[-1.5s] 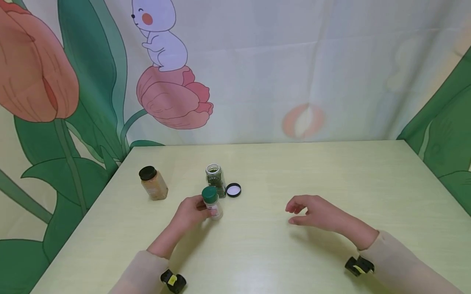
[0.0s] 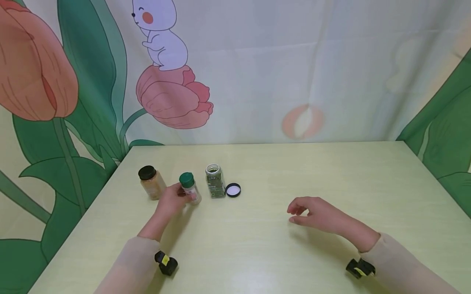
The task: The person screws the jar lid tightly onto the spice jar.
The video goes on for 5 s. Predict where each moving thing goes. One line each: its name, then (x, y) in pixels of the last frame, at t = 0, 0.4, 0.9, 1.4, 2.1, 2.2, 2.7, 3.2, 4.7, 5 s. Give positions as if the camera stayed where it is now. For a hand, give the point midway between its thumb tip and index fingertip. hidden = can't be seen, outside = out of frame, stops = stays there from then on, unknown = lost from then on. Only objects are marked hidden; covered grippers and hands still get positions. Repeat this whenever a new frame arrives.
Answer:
white spice shaker with green cap: (190, 189) (188, 185) (186, 183) (184, 182) stops
left hand: (193, 186) (190, 183) (189, 181) (187, 180) (186, 180) (183, 181) (190, 188) (205, 179) (213, 172) (213, 173)
right hand: (277, 210) (277, 211) (277, 211) (277, 211) (277, 210) (276, 209) (273, 202) (264, 195) (232, 180) (230, 183)

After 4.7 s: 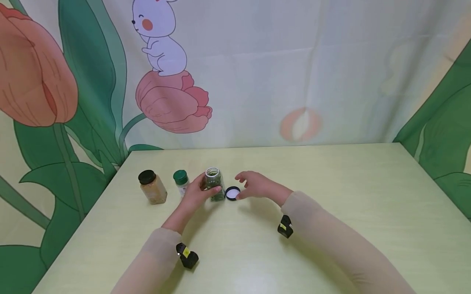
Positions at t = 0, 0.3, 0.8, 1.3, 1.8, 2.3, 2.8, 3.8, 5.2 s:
glass jar of green herbs: (214, 185) (214, 184) (214, 185) (215, 185) (215, 185) (217, 185) (219, 187) (231, 195) (253, 205)
black jar lid with white liner: (233, 194) (233, 194) (232, 193) (232, 193) (234, 191) (239, 188) (249, 191) (277, 198) (292, 197)
right hand: (231, 184) (230, 186) (229, 189) (228, 189) (230, 189) (233, 186) (242, 189) (265, 196) (278, 195)

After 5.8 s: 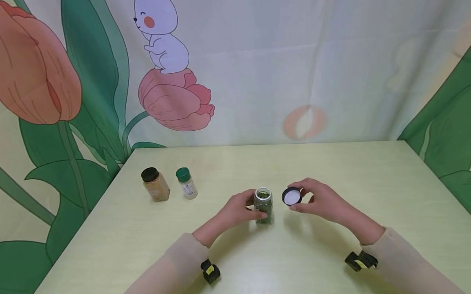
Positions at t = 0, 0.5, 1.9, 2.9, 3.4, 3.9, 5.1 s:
glass jar of green herbs: (263, 206) (269, 208) (276, 211) stops
black jar lid with white liner: (291, 196) (290, 196) (295, 196) (280, 193) (276, 194) stops
left hand: (257, 199) (262, 201) (268, 205) stops
right hand: (277, 193) (276, 193) (279, 192) (267, 191) (264, 193) (264, 194) (264, 197)

